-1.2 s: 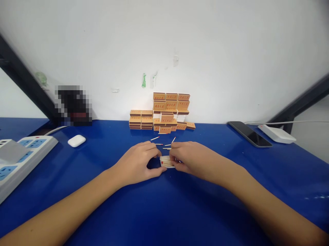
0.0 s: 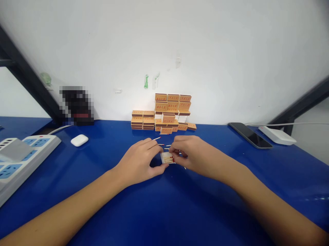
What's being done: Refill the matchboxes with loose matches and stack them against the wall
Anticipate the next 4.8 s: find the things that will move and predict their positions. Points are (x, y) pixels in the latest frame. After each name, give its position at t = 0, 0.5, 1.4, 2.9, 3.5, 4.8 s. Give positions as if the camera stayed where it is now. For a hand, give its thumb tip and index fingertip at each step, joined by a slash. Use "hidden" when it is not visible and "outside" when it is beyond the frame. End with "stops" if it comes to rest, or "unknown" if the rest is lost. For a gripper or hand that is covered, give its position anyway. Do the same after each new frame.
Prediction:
wooden match: (185, 167) (185, 167) hidden hidden (181, 153) hidden
right hand: (176, 155)/(175, 159) (177, 155)/(175, 157) (171, 160)/(174, 165) (173, 154)/(175, 157) (184, 155)/(185, 152) (167, 160)/(168, 163)

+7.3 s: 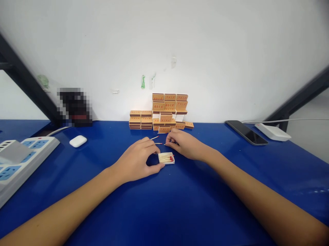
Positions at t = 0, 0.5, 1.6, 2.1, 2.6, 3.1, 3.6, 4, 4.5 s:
wooden match: (166, 144) (174, 144) (175, 143) (175, 143) (174, 143) hidden hidden hidden hidden
right hand: (168, 142)/(170, 145) (174, 140)/(173, 143) (183, 137)/(182, 140) (181, 137)/(181, 141) (177, 142)/(177, 144) (171, 149)/(172, 154) (171, 153)/(172, 157) (170, 153)/(171, 157) (163, 146)/(164, 149)

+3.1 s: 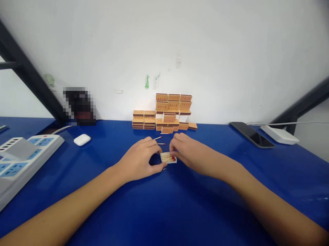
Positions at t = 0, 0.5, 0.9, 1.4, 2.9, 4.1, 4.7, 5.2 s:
right hand: (174, 150)/(175, 155) (174, 154)/(174, 158) (172, 154)/(173, 158) (166, 146)/(167, 149) (169, 136)/(166, 135) (176, 145)/(175, 147) (173, 154)/(170, 155) (172, 154)/(171, 157)

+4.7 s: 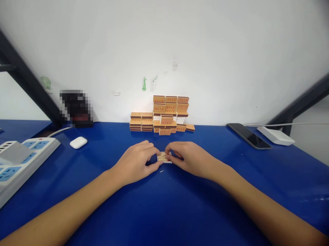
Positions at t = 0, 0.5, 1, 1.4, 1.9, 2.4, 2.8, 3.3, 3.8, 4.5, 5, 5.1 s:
white matchbox tray: (164, 157) (164, 158) (166, 160) (166, 160) (162, 152) (163, 158) (163, 157) (165, 150) (168, 146) (168, 141) (170, 139) (171, 137)
orange matchbox sleeve: (190, 128) (190, 128) (190, 128) (190, 128) (191, 127) (164, 152) (161, 151) (152, 141) (155, 145) (155, 143) (157, 140) (158, 139)
left hand: (162, 162)/(160, 156) (163, 164)/(159, 157) (163, 166)/(160, 158) (163, 167)/(160, 158) (160, 158)/(158, 149) (163, 159)/(162, 147) (160, 159)/(159, 146) (152, 147)/(151, 138) (153, 152)/(155, 140) (155, 146)/(154, 137) (154, 141)/(154, 134) (155, 141)/(155, 134)
right hand: (171, 156)/(168, 157) (169, 156)/(169, 159) (170, 158)/(171, 161) (174, 147)/(174, 150) (194, 130)/(196, 127) (171, 160)/(170, 151) (168, 157)/(167, 148) (169, 156)/(167, 149) (172, 149)/(168, 142) (171, 144)/(170, 138) (170, 141)/(172, 136) (170, 141)/(172, 136)

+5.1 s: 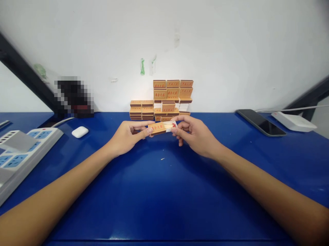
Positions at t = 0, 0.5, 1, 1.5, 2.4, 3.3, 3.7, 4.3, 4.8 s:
orange matchbox sleeve: (157, 128) (159, 128) (151, 124) (144, 105) (145, 105) (148, 102) stops
left hand: (153, 131)/(154, 124) (156, 129)/(157, 123) (151, 125)/(150, 120) (141, 102)/(137, 104) (143, 112)/(140, 106) (150, 117)/(146, 96) (148, 118)/(144, 93) (148, 115)/(140, 94) (148, 117)/(143, 97)
right hand: (169, 130)/(172, 125) (165, 132)/(164, 118) (162, 139)/(159, 125) (172, 136)/(168, 138) (171, 137)/(168, 141) (173, 135)/(169, 137) (172, 136)/(168, 138) (192, 121)/(189, 119) (188, 121)/(187, 117)

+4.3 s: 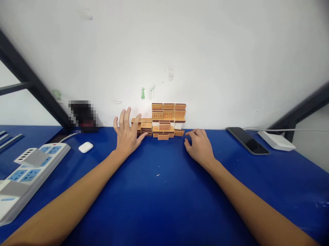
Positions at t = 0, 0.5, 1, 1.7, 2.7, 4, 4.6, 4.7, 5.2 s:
left hand: (147, 132)/(141, 114) (148, 133)/(143, 116) (148, 133)/(144, 116) (150, 133)/(142, 113) (161, 127)/(154, 113) (155, 134)/(147, 114) (129, 140)/(125, 127) (137, 136)/(134, 126) (160, 123)/(158, 119)
right hand: (187, 138)/(185, 135) (184, 138)/(183, 133) (182, 138)/(183, 132) (180, 135)/(191, 117) (164, 126)/(167, 119) (177, 126)/(185, 113) (183, 134)/(185, 128) (177, 132)/(178, 125) (165, 125)/(167, 119)

